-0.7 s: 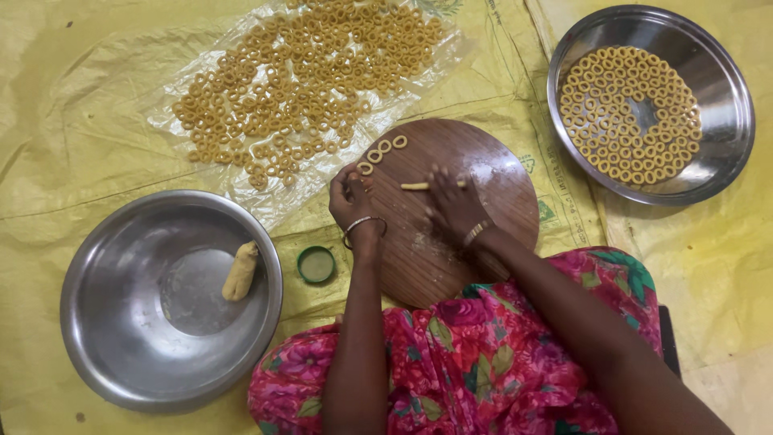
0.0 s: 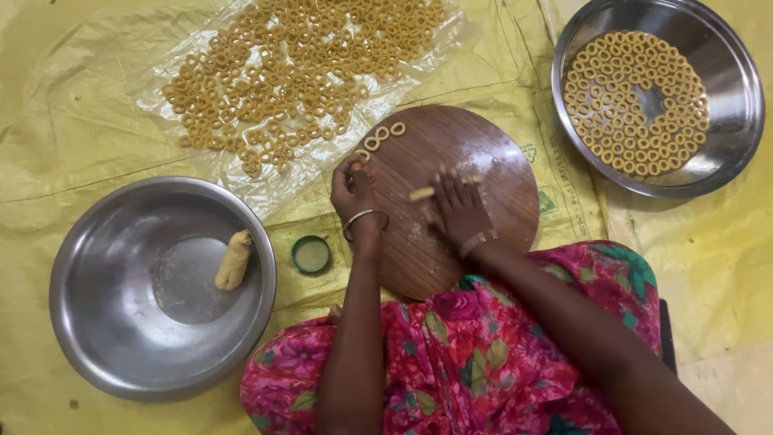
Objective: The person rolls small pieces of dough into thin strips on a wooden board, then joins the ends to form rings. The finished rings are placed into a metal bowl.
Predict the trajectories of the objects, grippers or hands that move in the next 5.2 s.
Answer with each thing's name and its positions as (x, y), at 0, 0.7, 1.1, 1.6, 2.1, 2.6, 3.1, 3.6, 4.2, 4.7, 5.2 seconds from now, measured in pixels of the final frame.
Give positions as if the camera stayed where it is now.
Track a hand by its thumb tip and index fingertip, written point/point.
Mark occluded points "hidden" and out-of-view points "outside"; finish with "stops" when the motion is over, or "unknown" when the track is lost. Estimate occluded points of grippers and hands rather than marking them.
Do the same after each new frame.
small dough strip: (444, 187) (437, 195) (455, 221) hidden hidden hidden (472, 213) (460, 205) (445, 195) stops
black smartphone: (667, 335) (667, 335) (667, 335) (667, 335) (667, 335) (667, 335) (667, 335) (667, 335) (652, 332) stops
left hand: (357, 165)/(359, 159) (354, 170)/(356, 163) (355, 167)/(358, 159) (358, 168)/(360, 161) (359, 168)/(360, 161) (364, 168)/(366, 159) (367, 172)/(368, 164) (372, 172)/(375, 166) (385, 175)/(387, 169) (390, 179)/(391, 174) (399, 180)/(398, 175)
right hand: (428, 213)/(437, 174) (424, 206)/(418, 191) (465, 225)/(462, 201) (403, 161)/(414, 119) (447, 217)/(440, 205) (431, 197)/(432, 158) (442, 263)/(440, 222) (417, 154)/(428, 120) (626, 339)/(664, 330) (627, 325)/(665, 305) (641, 318)/(685, 296)

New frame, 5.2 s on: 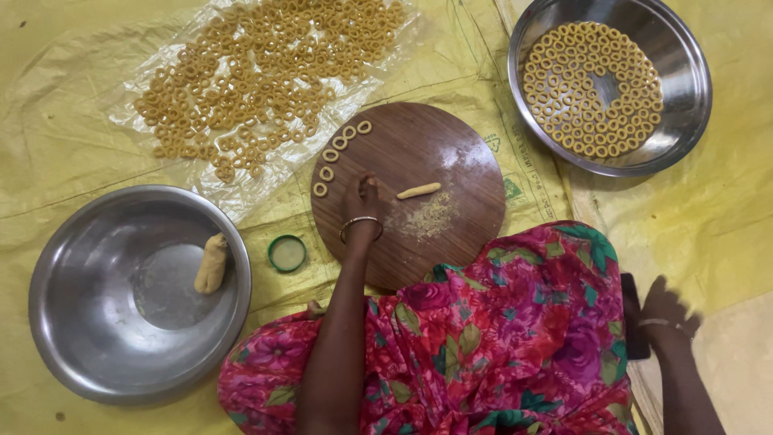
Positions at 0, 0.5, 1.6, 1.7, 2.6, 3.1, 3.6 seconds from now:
small dough strip: (418, 191) (411, 161) (421, 165) (426, 164) (435, 181) (421, 171) (428, 188)
left hand: (372, 180)/(372, 175) (378, 185)/(372, 177) (463, 169)/(431, 136) (468, 175)/(436, 138) (471, 224)/(459, 177) (457, 188)/(443, 149) (461, 215)/(435, 174)
right hand: (620, 299)/(662, 275) (396, 173)/(407, 133) (496, 156)/(494, 142) (496, 156)/(495, 141) (488, 161)/(492, 147) (493, 163)/(491, 151) (618, 234)/(619, 218)

